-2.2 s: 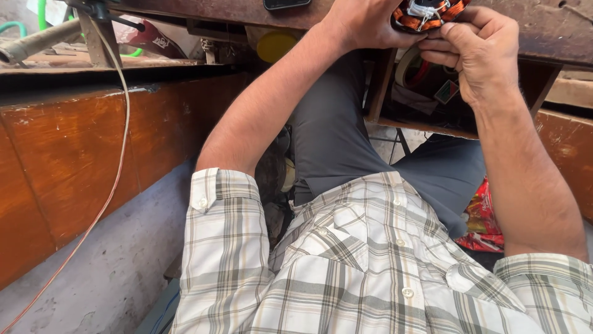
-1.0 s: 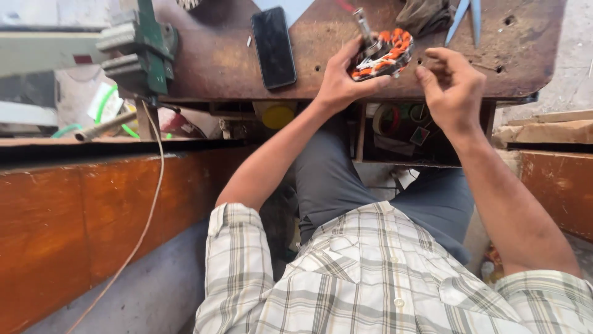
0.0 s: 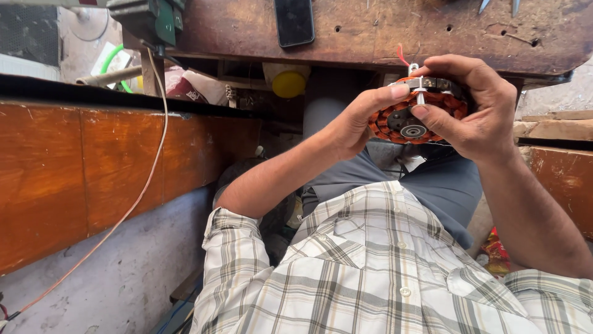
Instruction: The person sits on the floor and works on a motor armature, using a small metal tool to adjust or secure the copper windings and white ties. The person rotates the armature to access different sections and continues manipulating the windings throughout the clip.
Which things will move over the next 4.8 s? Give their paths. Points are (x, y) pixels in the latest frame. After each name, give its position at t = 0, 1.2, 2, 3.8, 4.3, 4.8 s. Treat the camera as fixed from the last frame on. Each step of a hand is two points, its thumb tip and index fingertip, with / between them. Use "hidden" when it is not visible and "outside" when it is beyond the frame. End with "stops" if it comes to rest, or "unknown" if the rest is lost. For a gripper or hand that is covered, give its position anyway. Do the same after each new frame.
motor armature with copper windings: (418, 110) (414, 49) (405, 47) hidden hidden (419, 36)
small white insulation strip: (421, 98) (442, 45) (429, 46) hidden hidden hidden
left hand: (397, 90)/(424, 99) (387, 33)/(410, 34) (377, 31)/(402, 31) unknown
right hand: (418, 105)/(437, 65) (453, 45)/(444, 38) (436, 51)/(439, 50) unknown

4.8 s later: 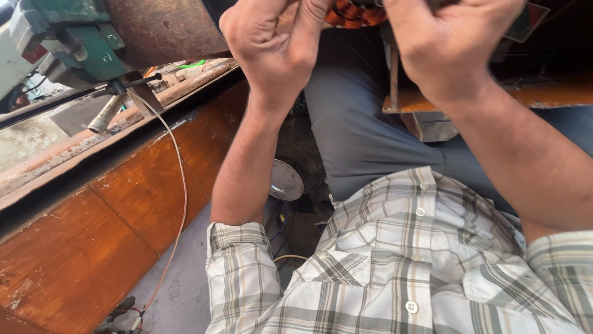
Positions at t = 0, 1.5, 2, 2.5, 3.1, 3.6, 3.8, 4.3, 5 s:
motor armature with copper windings: (357, 11) outside outside outside outside outside outside outside outside
small white insulation strip: hidden outside outside (392, 8) (399, 19) (391, 42) (387, 38) (400, 21) (400, 15)
left hand: outside (359, 3)/outside (366, 11)/outside (365, 25)/outside (359, 35)/outside (364, 40)/outside (372, 33)/outside (388, 25)/outside (391, 29)/outside
right hand: outside/(401, 10) (387, 17)/(402, 4) (394, 16)/(407, 6) (410, 31)/(420, 22) (408, 37)/(426, 21) (392, 51)/(418, 38) (390, 56)/(414, 42) (409, 43)/(428, 26) (405, 41)/(422, 26)

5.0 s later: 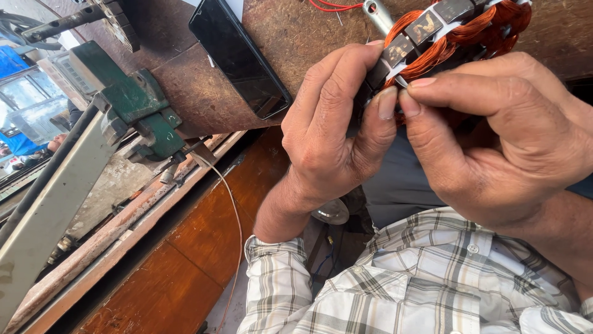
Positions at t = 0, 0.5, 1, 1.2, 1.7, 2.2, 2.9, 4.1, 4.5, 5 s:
motor armature with copper windings: (448, 42) (446, 45) (410, 43) (368, 55) (300, 65) (287, 70) (287, 60) (283, 69) (281, 72) (284, 83)
small white insulation strip: (401, 81) (401, 80) (390, 60) (385, 52) (304, 46) (273, 63) hidden hidden hidden (266, 74)
left hand: (395, 94)/(367, 47) (394, 96)/(370, 47) (384, 92)/(365, 44) (369, 100)/(338, 44) (319, 83)/(277, 50) (313, 75)/(268, 47) (304, 65)/(261, 37) (301, 63)/(260, 43) (304, 59)/(266, 35) (289, 75)/(240, 51)
right hand: (413, 101)/(426, 87) (414, 96)/(423, 87) (416, 87)/(416, 74) (402, 59)/(395, 50) (319, 51)/(312, 43) (276, 59)/(271, 49) (289, 49)/(287, 47) (293, 33)/(273, 59) (272, 58)/(264, 73) (267, 75)/(273, 64)

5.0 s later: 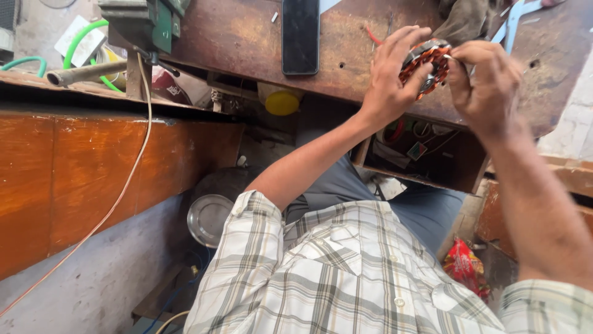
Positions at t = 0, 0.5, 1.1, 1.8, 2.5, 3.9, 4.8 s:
motor armature with copper windings: (424, 69) (428, 75) (435, 73) (436, 75) (434, 76) (416, 81) (417, 98)
small white insulation strip: (448, 57) hidden hidden hidden hidden (443, 69) hidden
left hand: (429, 68)/(428, 38) (436, 69)/(438, 66) (430, 86)/(441, 80) (432, 83)/(443, 78) (432, 83)/(440, 74) (416, 73)/(415, 48) (418, 76)/(412, 75)
right hand: (450, 57)/(459, 56) (447, 73)/(453, 66) (452, 79)/(453, 72) (448, 80)/(454, 72) (450, 71)/(450, 67) (444, 74)/(447, 70) (433, 76)/(437, 91)

